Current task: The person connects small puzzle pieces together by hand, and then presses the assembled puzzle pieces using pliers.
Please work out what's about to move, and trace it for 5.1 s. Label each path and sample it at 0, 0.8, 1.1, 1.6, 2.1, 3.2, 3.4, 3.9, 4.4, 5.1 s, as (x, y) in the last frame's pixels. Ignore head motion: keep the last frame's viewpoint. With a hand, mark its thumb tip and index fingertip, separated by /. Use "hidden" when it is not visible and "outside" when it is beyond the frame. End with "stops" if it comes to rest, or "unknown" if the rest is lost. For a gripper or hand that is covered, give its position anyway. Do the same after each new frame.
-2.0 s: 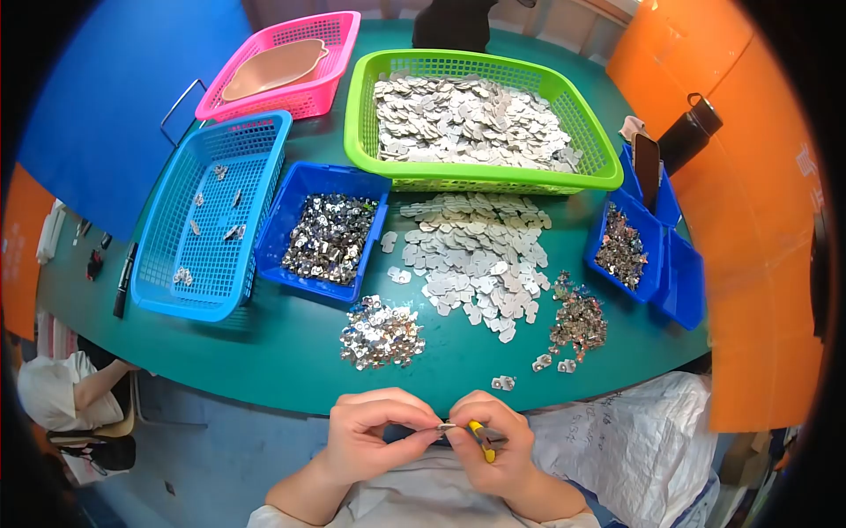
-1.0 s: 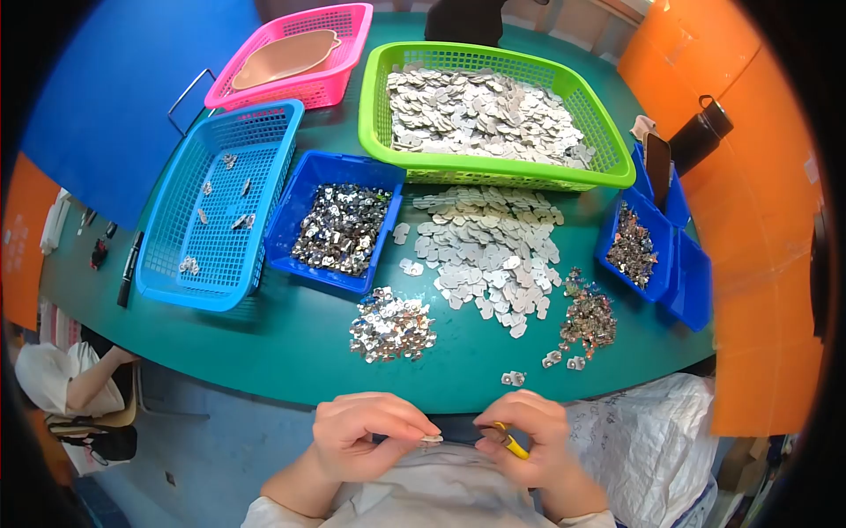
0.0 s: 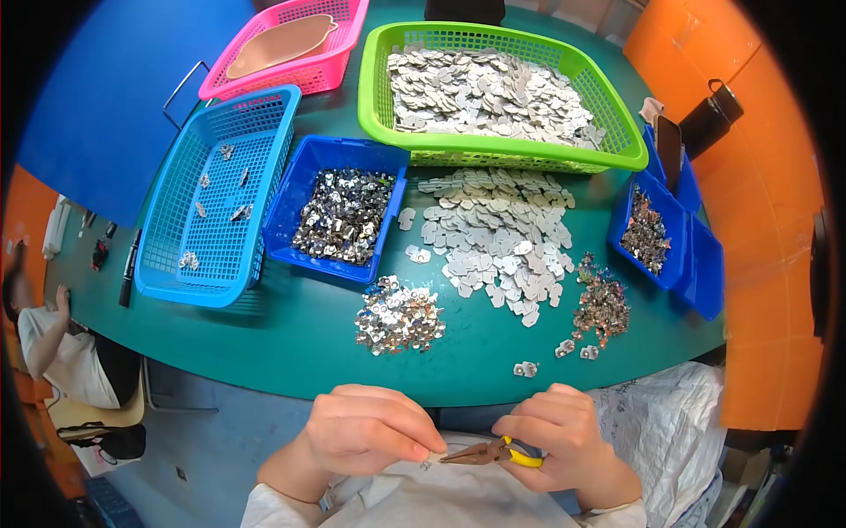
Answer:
yellow-handled needle-nose pliers: (500, 451) (500, 473) (516, 455) (516, 456) (518, 454) (521, 455) (522, 455) (523, 456) (523, 461) (567, 428)
flat silver puzzle piece assembly: (434, 458) (440, 476) (431, 468) (443, 471) (447, 470) (450, 473) (451, 472) (453, 476) (451, 482) (483, 434)
left hand: (432, 450)/(421, 454) (431, 467)/(434, 470) (431, 463)/(416, 468) (437, 459)/(421, 470) (441, 464)/(424, 472) (444, 466)/(427, 475) (446, 465)/(429, 473) (449, 467)/(430, 475) (448, 473)/(431, 477) (478, 441)/(483, 435)
right hand: (497, 457)/(503, 435) (491, 495)/(491, 482) (503, 471)/(512, 436) (510, 460)/(526, 417) (529, 444)/(535, 415) (540, 443)/(537, 419) (540, 443)/(536, 420) (539, 446)/(537, 424) (532, 452)/(542, 433) (526, 446)/(525, 426)

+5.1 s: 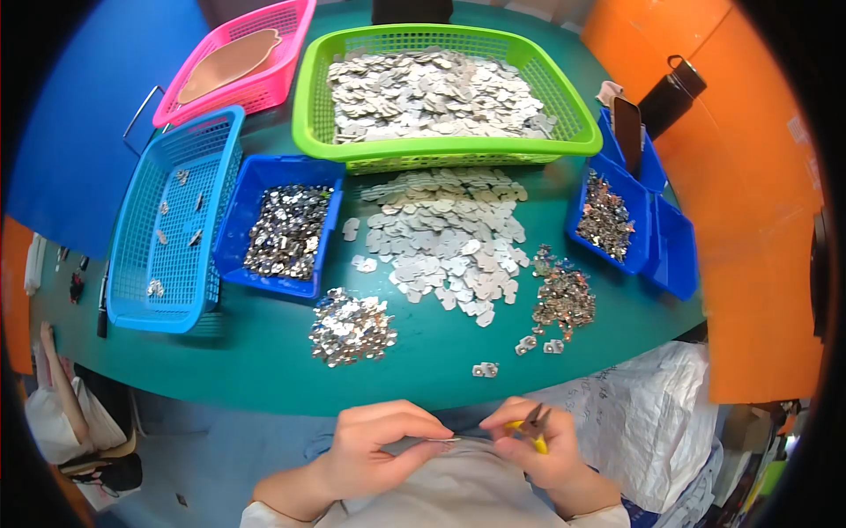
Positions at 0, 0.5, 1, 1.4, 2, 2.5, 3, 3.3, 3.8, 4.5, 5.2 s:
yellow-handled needle-nose pliers: (533, 428) (505, 422) (504, 394) (499, 389) (494, 391) (495, 390) (492, 384) (490, 386) (491, 382) (502, 379) (512, 374)
flat silver puzzle piece assembly: (443, 440) (454, 428) (441, 403) (438, 400) (432, 397) (435, 395) (432, 391) (431, 393) (434, 391) (445, 393) (458, 394)
small shiny metal piece: hidden hidden hidden (380, 345) (411, 401) (390, 375) (364, 363) hidden hidden hidden hidden
small shiny metal piece: hidden hidden hidden hidden hidden hidden hidden hidden (421, 311) (430, 303) (433, 352)
left hand: (440, 446)/(441, 441) (449, 443)/(439, 436) (389, 389)/(382, 363) (374, 350)/(372, 341) (406, 407)/(416, 405) (385, 377)/(379, 374) (355, 367)/(351, 355) (386, 367)/(383, 352) (394, 370)/(386, 365) (428, 312)/(424, 296) (428, 331)/(426, 328)
right hand: (491, 448)/(488, 428) (463, 434)/(460, 430) (455, 409)/(451, 406) (453, 405)/(450, 403) (447, 403)/(446, 404) (449, 399)/(450, 403) (446, 393)/(447, 398) (448, 397)/(444, 400) (450, 396)/(447, 397) (460, 395)/(455, 394) (475, 394)/(466, 392)

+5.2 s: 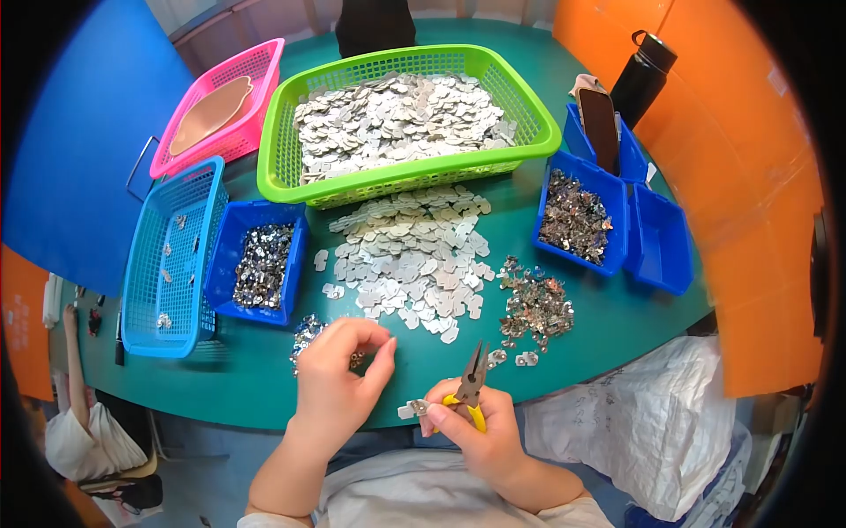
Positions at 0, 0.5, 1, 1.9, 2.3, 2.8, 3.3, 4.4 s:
yellow-handled needle-nose pliers: (469, 389) (461, 398) (443, 414) (452, 424) (433, 452) (434, 446) (438, 449) (441, 453)
flat silver puzzle piece assembly: (414, 409) (402, 407) (395, 406) (394, 422) (385, 431) (362, 434) (351, 436) (346, 445)
small shiny metal piece: (389, 369) (388, 410) (387, 415) (386, 424) hidden hidden hidden hidden
left hand: (388, 350)/(382, 347) (379, 424)/(378, 422) (374, 428)/(376, 425) (384, 437)/(376, 415) (374, 438)/(369, 419) (354, 437)/(354, 420) (344, 438)/(343, 424) (324, 430)/(327, 446)
right hand: (430, 409)/(423, 407) (418, 411)/(418, 411) (406, 417)/(411, 415) (409, 428)/(405, 425) (394, 442)/(394, 434) (402, 450)/(399, 432) (419, 452)/(414, 430) (410, 457)/(407, 427)

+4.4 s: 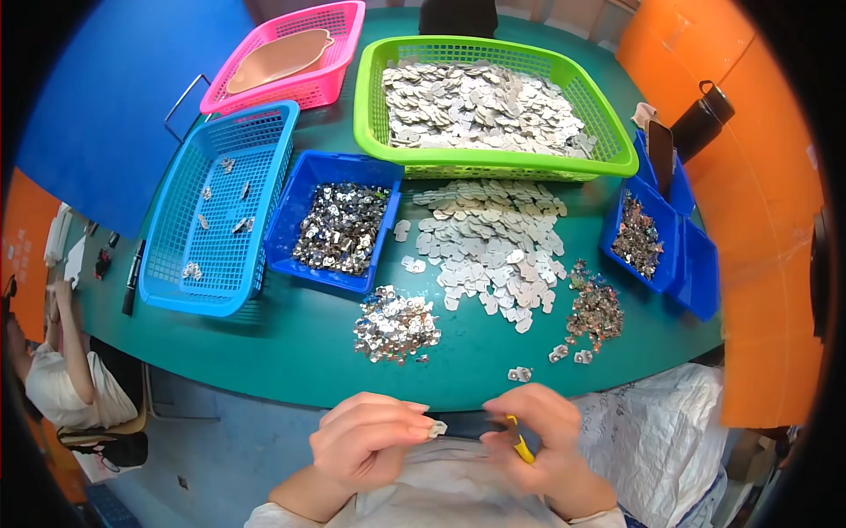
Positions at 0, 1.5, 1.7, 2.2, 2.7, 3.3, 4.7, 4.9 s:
flat silver puzzle piece assembly: (436, 429) (437, 473) (436, 475) (436, 476) (437, 477) (439, 481) (440, 454) (440, 453)
left hand: (407, 413)/(419, 431) (431, 464)/(399, 428) (432, 468)/(399, 429) (432, 468)/(396, 429) (436, 463)/(392, 425) (436, 470)/(400, 430) (429, 444)/(383, 465) (438, 451)/(378, 470)
right hand: (485, 442)/(490, 411) (538, 440)/(521, 398) (538, 440)/(518, 399) (536, 442)/(514, 403) (537, 440)/(513, 404) (533, 439)/(513, 403) (523, 458)/(533, 409) (522, 458)/(534, 409)

